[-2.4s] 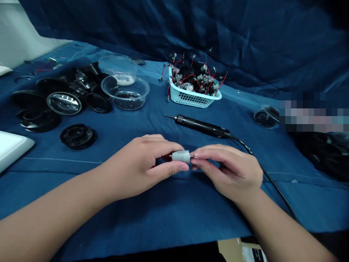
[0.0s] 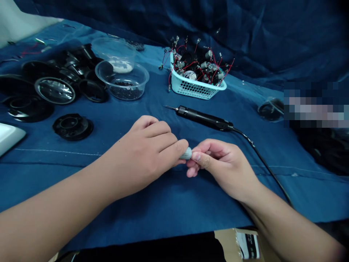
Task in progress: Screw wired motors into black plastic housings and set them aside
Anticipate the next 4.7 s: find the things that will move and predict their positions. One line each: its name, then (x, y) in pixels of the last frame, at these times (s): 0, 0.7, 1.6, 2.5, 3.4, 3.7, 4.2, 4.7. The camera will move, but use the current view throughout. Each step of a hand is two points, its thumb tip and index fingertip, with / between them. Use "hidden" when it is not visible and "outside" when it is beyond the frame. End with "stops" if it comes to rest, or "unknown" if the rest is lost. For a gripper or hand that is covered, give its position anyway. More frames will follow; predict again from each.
small silver motor with red wires: (186, 154) hidden (190, 147) (192, 151) (198, 149) (197, 151) (195, 151) (195, 152)
left hand: (182, 160)/(180, 152) (173, 139)/(197, 134) (185, 155)/(189, 148) (183, 157)/(186, 152) (182, 149)/(193, 150) (186, 152)/(190, 152) stops
right hand: (190, 153)/(191, 160) (181, 151)/(185, 146) (180, 152)/(193, 156) (184, 150)/(201, 163) (188, 150)/(194, 157) (187, 151)/(195, 159) (185, 151)/(193, 160) (184, 151)/(191, 159)

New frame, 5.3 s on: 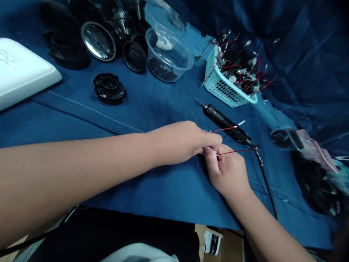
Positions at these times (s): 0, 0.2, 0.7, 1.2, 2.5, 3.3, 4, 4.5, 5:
small silver motor with red wires: (216, 154) (215, 153) (226, 144) (224, 143) (201, 120) (202, 116) (210, 133) (217, 137) (221, 136)
round black plastic housing: (110, 88) (110, 88) (110, 88) (110, 88) (110, 88) (110, 88) (110, 88) (110, 88) (126, 81)
left hand: (207, 150)/(206, 154) (205, 150)/(206, 153) (214, 149)/(215, 145) (214, 145)/(207, 149) (207, 126)/(199, 118) (212, 115)/(197, 115) (216, 135)/(211, 127) (191, 125)/(193, 102) (145, 93)/(135, 69)
right hand: (206, 149)/(204, 157) (204, 148)/(203, 156) (235, 138)/(216, 154) (236, 139)/(214, 150) (241, 132)/(222, 120) (221, 140)/(218, 146) (245, 137)/(232, 136) (215, 142)/(212, 134) (222, 143)/(217, 131)

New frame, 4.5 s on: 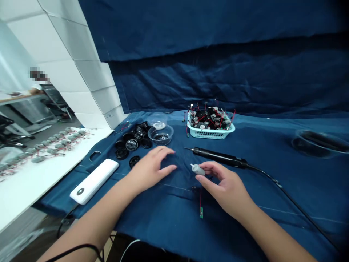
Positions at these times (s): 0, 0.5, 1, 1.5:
round black plastic housing: (134, 161) (142, 158) (181, 161) (185, 170)
left hand: (176, 168)/(176, 154) (150, 159)/(147, 149) (183, 172)/(182, 153) (186, 182)/(193, 158)

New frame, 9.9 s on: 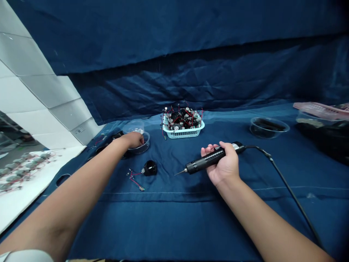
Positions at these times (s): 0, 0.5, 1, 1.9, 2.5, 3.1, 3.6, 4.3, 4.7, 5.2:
black corded electric screwdriver: (213, 158) (215, 158) (214, 158) (224, 164) (221, 162) (219, 162) (219, 161) (220, 161) (216, 163) (215, 162)
left hand: (145, 146)/(142, 144) (144, 146)/(140, 144) (143, 139)/(141, 139) (173, 190)/(175, 189) (175, 189)/(175, 188) (174, 188)/(175, 188) (172, 190)/(174, 190) (175, 188)/(174, 191) stops
right hand: (218, 142)/(218, 147) (222, 140)/(220, 146) (223, 140)/(220, 146) (239, 142)/(224, 148) (230, 142)/(221, 149) (229, 143)/(221, 149) (229, 143)/(220, 149) (231, 141)/(220, 149) (225, 143)/(217, 150) (225, 141)/(217, 150)

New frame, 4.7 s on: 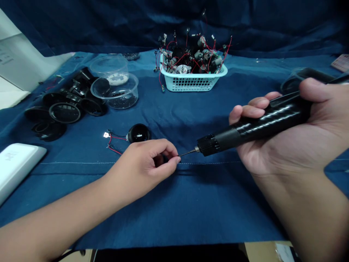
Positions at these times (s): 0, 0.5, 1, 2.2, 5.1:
round black plastic housing: (139, 133) (139, 133) (139, 133) (172, 162) (152, 133)
black corded electric screwdriver: (263, 124) (260, 123) (264, 123) (310, 139) (296, 125)
left hand: (177, 160)/(177, 163) (177, 158)/(176, 162) (179, 165)/(178, 163) (177, 174)/(179, 157) (162, 143)/(154, 125)
right hand: (318, 79)/(282, 98) (312, 77)/(278, 99) (292, 85)/(276, 101) unknown

